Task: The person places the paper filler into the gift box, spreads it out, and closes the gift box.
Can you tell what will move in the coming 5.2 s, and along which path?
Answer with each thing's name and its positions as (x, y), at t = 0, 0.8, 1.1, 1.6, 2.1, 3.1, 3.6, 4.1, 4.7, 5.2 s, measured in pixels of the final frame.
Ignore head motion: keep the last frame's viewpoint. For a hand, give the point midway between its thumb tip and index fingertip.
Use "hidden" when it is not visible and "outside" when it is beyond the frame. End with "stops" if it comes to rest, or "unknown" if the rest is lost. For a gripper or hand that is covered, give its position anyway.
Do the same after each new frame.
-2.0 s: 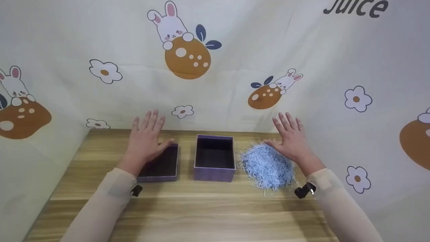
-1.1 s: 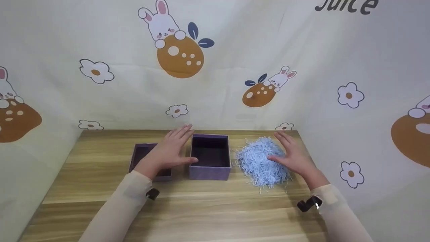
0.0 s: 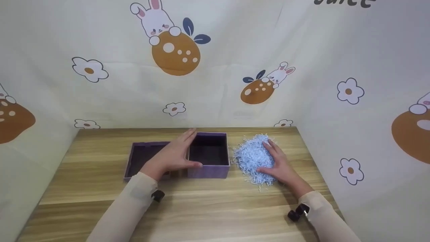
blue shredded paper filler: (257, 159) (255, 159) (254, 159) (255, 153) (252, 141) (217, 139) (209, 148) (204, 150) (199, 152) (202, 153)
right hand: (257, 158) (256, 159) (256, 158) (259, 152) (255, 140) (220, 135) (209, 144) (200, 150) stops

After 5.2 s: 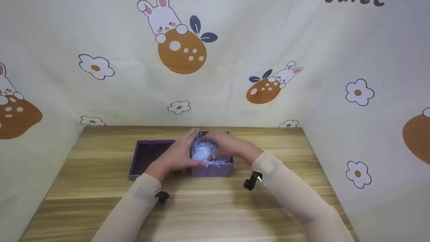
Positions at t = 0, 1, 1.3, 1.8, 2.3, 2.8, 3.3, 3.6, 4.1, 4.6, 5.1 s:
right hand: (202, 152) (201, 157) (209, 149) (207, 152) (203, 154) (202, 159) (198, 149) (197, 155) (197, 160) (197, 160) (195, 152)

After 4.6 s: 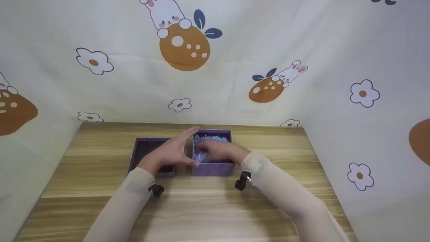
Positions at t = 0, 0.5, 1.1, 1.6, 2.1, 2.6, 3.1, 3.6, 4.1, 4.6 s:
blue shredded paper filler: (204, 149) (202, 152) (210, 154) (210, 155) (206, 152) (204, 150) (207, 152) (210, 154) (211, 155) (207, 144)
right hand: (197, 159) (195, 151) (195, 155) (197, 154) (199, 153) (207, 161) (207, 159) (202, 157) (198, 148) (199, 163)

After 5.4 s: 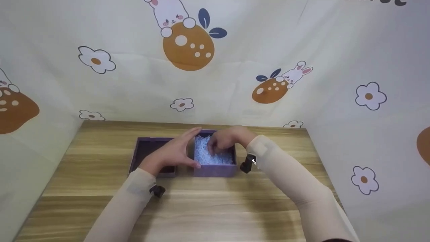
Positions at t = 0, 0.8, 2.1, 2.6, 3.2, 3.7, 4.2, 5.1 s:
blue shredded paper filler: (211, 153) (213, 155) (211, 154) (211, 156) (208, 146) (211, 156) (210, 154) (211, 143)
right hand: (213, 157) (198, 149) (210, 155) (203, 158) (206, 165) (200, 156) (207, 153) (201, 166)

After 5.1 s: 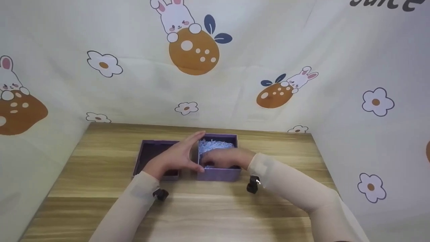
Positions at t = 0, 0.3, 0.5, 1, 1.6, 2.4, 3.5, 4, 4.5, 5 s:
blue shredded paper filler: (215, 147) (213, 158) (213, 160) (211, 160) (210, 155) (211, 155) (218, 160) (214, 154) (219, 162) (219, 162)
left hand: (203, 153) (203, 153) (202, 153) (202, 153) (202, 153) (203, 152) (202, 153) (202, 153) (203, 152) (176, 152)
right hand: (205, 170) (208, 161) (206, 163) (203, 157) (217, 166) (218, 165) (205, 156) (204, 165) (207, 156) (193, 155)

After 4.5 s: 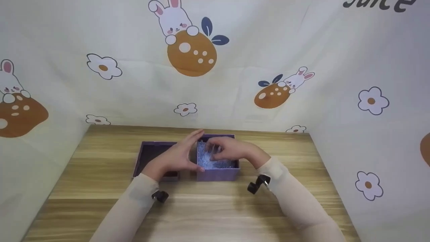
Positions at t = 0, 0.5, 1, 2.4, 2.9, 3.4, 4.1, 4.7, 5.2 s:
shallow purple box lid: (156, 161) (156, 161) (156, 161) (158, 161) (153, 155) (157, 149) (185, 151) (203, 151) (213, 150)
left hand: (202, 152) (176, 153) (146, 162) (140, 165) (134, 161) (139, 156) (168, 157) (186, 158) (194, 156)
right hand: (206, 157) (193, 155) (167, 169) (167, 165) (164, 160) (170, 155) (199, 157) (216, 158) (226, 158)

